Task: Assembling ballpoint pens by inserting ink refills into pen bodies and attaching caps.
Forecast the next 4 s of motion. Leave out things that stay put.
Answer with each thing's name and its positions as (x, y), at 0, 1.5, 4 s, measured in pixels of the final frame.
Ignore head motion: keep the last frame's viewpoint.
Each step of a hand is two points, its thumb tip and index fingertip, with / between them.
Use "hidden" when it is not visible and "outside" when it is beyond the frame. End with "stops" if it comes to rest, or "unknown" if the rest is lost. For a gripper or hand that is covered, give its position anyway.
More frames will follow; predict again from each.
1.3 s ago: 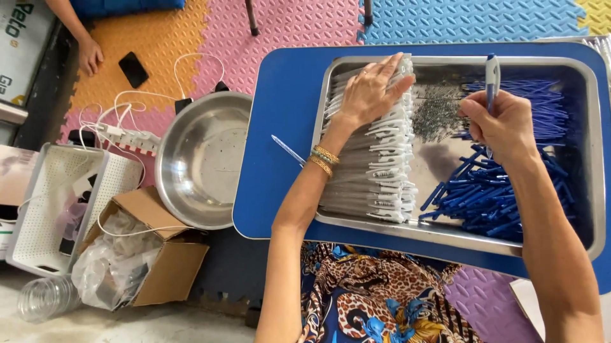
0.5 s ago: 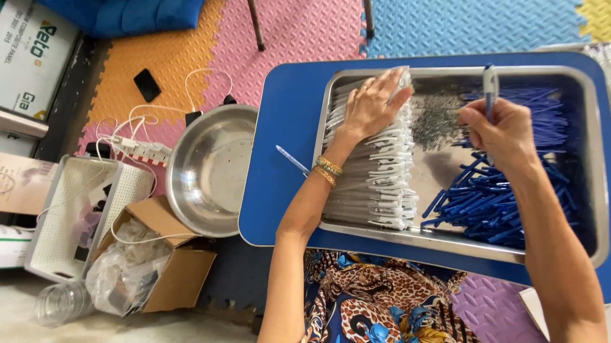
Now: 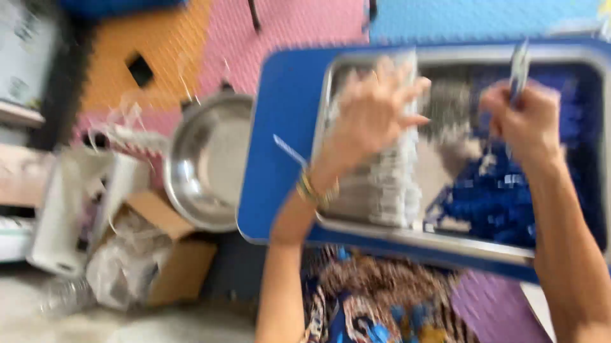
white and blue ballpoint pen: (516, 86) (493, 87) (486, 95)
white and blue ballpoint pen: (295, 154) (295, 154) (466, 143)
left hand: (417, 113)/(413, 74) (285, 121)/(285, 100) (451, 141)/(484, 114)
right hand: (488, 90)/(490, 91) (467, 100)/(470, 98) (474, 112)/(474, 100)

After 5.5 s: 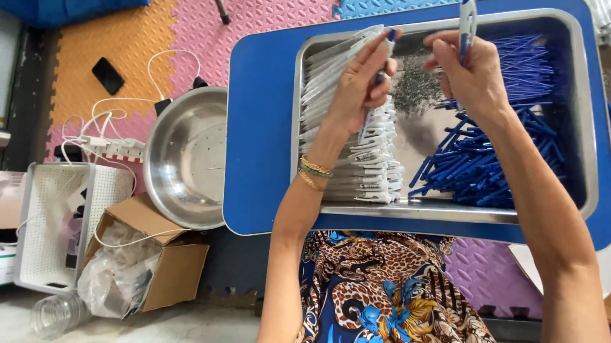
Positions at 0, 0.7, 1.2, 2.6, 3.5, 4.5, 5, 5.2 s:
white and blue ballpoint pen: (465, 40) (484, 41) (517, 46) (494, 65) (498, 37) (508, 39) (512, 43) (513, 44)
white and blue ballpoint pen: (376, 84) (401, 91) (385, 80) (395, 81) (410, 95) (413, 105) stops
left hand: (383, 54)/(393, 33) (398, 68)/(416, 50) (376, 52)/(401, 40) (392, 67)/(400, 50) (411, 81)/(429, 61) (419, 89)/(439, 64) (417, 90)/(437, 69) (416, 87)/(436, 70)
right hand: (437, 49)/(429, 44) (461, 39)/(440, 41) (460, 49)/(471, 49) (415, 73)/(431, 64) (455, 48)/(447, 38) (471, 43)/(467, 56) (475, 44)/(468, 48) (475, 42)/(468, 44)

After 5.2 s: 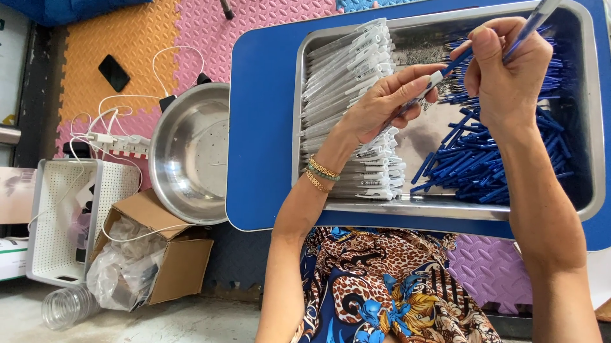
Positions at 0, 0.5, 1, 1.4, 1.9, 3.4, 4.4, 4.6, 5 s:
white and blue ballpoint pen: (521, 38) (525, 38) (515, 42) (512, 42) (514, 46) (507, 48) (510, 46) (514, 44) (515, 43)
white and blue ballpoint pen: (412, 101) (411, 100) (410, 95) (409, 94) (407, 92) (397, 92) stops
left hand: (420, 83)/(441, 65) (428, 90)/(441, 68) (426, 89)/(440, 67) (427, 89)/(436, 73) (427, 89)/(435, 76) (426, 91)/(428, 72) (425, 94)/(429, 76) (421, 93)/(427, 75) (422, 98)/(430, 72)
right hand: (482, 36)/(475, 38) (476, 44)/(477, 44) (477, 44)/(473, 40) (467, 46)/(466, 44) (463, 49)/(464, 43) (457, 52)/(458, 41) (446, 59)/(460, 55) (453, 55)/(464, 49) (453, 56)/(466, 59)

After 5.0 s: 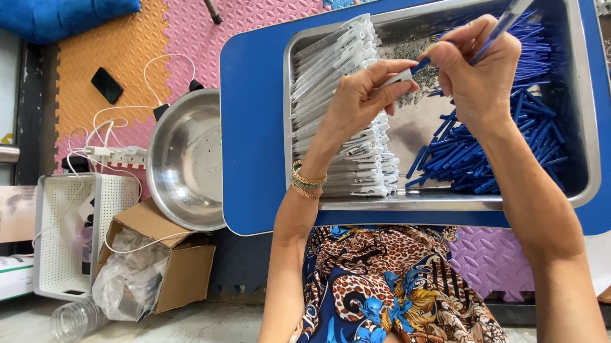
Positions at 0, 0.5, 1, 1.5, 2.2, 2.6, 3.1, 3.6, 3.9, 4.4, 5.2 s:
white and blue ballpoint pen: (496, 30) (500, 31) (512, 34) (484, 41) (465, 62) (484, 44) (482, 39) (486, 36) (479, 40) (482, 34) (455, 55)
left hand: (407, 93)/(413, 65) (403, 100)/(408, 58) (398, 95)/(400, 64) (398, 91)/(399, 65) (391, 87)/(401, 63) (391, 92)/(396, 69) (391, 93)/(397, 73) (389, 89)/(402, 67) (389, 88)/(402, 60) (391, 82)/(407, 55) (385, 82)/(400, 60)
right hand: (434, 48)/(448, 50) (443, 37)/(451, 26) (457, 31)/(456, 21) (427, 48)/(434, 46) (425, 55)/(417, 51) (428, 56)/(420, 45) (421, 61)/(414, 48) (425, 56)/(419, 51) (420, 59)/(416, 55) (420, 59)/(418, 53) (412, 63)/(409, 56)

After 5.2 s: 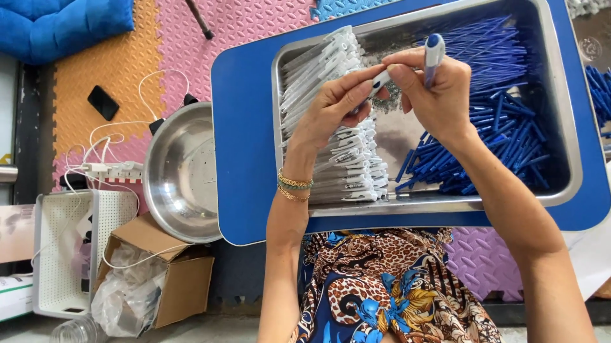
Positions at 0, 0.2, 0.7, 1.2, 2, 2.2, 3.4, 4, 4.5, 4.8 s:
white and blue ballpoint pen: (432, 62) (443, 54) (422, 76) (454, 65) (452, 88) (451, 89) (471, 101) (453, 58) (469, 51) (463, 55)
white and blue ballpoint pen: (365, 95) (368, 94) (365, 95) (360, 96) (360, 92) (361, 92) (351, 85) (373, 101) (370, 104) (367, 102)
left hand: (368, 90)/(381, 68) (368, 90)/(381, 65) (369, 88)/(381, 59) (364, 84)/(378, 63) (351, 72)/(364, 51) (353, 76)/(363, 55) (347, 69)/(359, 49) (373, 96)/(384, 78) (370, 92)/(385, 77) (371, 94)/(385, 65)
right hand: (392, 71)/(389, 64) (395, 67)/(399, 55) (389, 69)/(397, 55) (410, 63)/(398, 54) (375, 88)/(387, 78) (374, 89)/(386, 81) (404, 74)/(402, 86) (407, 59)/(403, 65) (422, 47)/(409, 42) (412, 55)/(408, 43)

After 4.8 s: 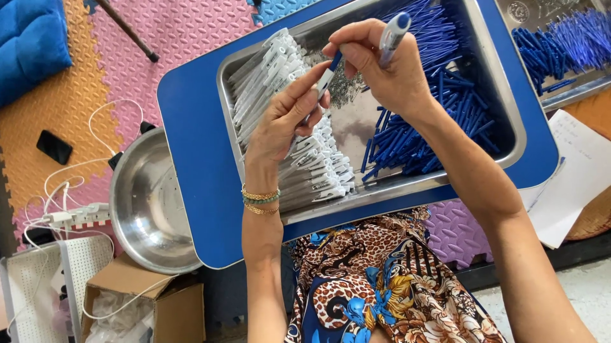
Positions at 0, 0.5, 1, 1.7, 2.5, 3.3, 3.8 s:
white and blue ballpoint pen: (390, 44) (394, 37) (396, 44) (386, 45) (373, 64) (369, 55) (418, 53)
left hand: (314, 96)/(323, 64) (315, 97)/(327, 68) (319, 97)/(330, 69) (315, 97)/(330, 74) (311, 96)/(325, 70) (306, 90)/(320, 70) (297, 83)/(311, 65)
right hand: (342, 52)/(335, 40) (342, 64)/(339, 41) (341, 63)/(354, 58) (339, 62)/(342, 62) (333, 69)/(329, 63) (332, 61)/(329, 59) (390, 48)/(347, 65)

